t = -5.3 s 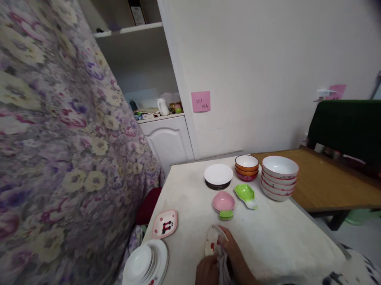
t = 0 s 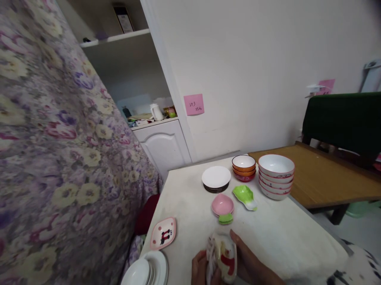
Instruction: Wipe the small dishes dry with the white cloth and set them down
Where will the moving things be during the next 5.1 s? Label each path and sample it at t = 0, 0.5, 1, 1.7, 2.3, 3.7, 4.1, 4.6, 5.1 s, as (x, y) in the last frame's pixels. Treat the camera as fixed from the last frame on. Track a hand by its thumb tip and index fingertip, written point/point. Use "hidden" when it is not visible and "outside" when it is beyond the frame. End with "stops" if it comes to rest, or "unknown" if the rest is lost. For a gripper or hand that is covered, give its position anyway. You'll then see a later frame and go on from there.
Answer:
cream square dish with red cartoon print: (224, 256) (224, 254) (225, 255) (218, 247) (221, 254) (213, 248) (215, 246) (216, 248) (214, 252)
white cloth: hidden hidden (213, 255) (207, 256) (210, 262) (207, 256) (209, 259) (211, 262) (208, 266)
right hand: (230, 232)/(215, 244) (229, 232)/(213, 244) (230, 232)/(215, 240) (226, 242)/(214, 235) (222, 265)/(211, 245) (216, 259)/(209, 240) (216, 250)/(211, 243) (219, 248)/(211, 241) (213, 263)/(210, 239)

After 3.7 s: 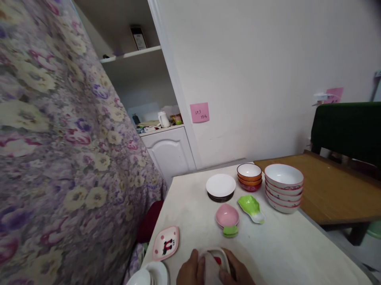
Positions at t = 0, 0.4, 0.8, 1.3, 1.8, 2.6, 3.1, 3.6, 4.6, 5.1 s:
cream square dish with red cartoon print: (217, 262) (220, 259) (221, 262) (219, 266) (221, 270) (218, 268) (218, 266) (219, 264) (221, 258) (222, 258)
white cloth: (211, 270) (213, 273) (215, 278) (212, 282) (213, 283) (214, 277) (216, 280) (218, 283) (217, 276) (215, 269)
left hand: (200, 257)/(199, 252) (202, 264)/(197, 257) (204, 262)/(203, 256) (201, 271)/(197, 260) (206, 265)/(206, 260) (203, 267)/(203, 261) unknown
right hand: (221, 275)/(214, 253) (221, 264)/(216, 256) (224, 263)/(216, 254) (218, 279)/(215, 252) (220, 270)/(215, 265) (225, 276)/(214, 268) unknown

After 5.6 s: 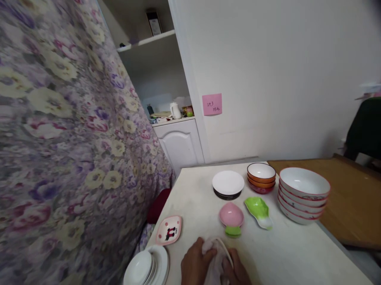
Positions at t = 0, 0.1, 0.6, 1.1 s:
left hand: (211, 255)/(206, 247) (211, 268)/(203, 245) (209, 255)/(206, 245) (204, 260)/(203, 250)

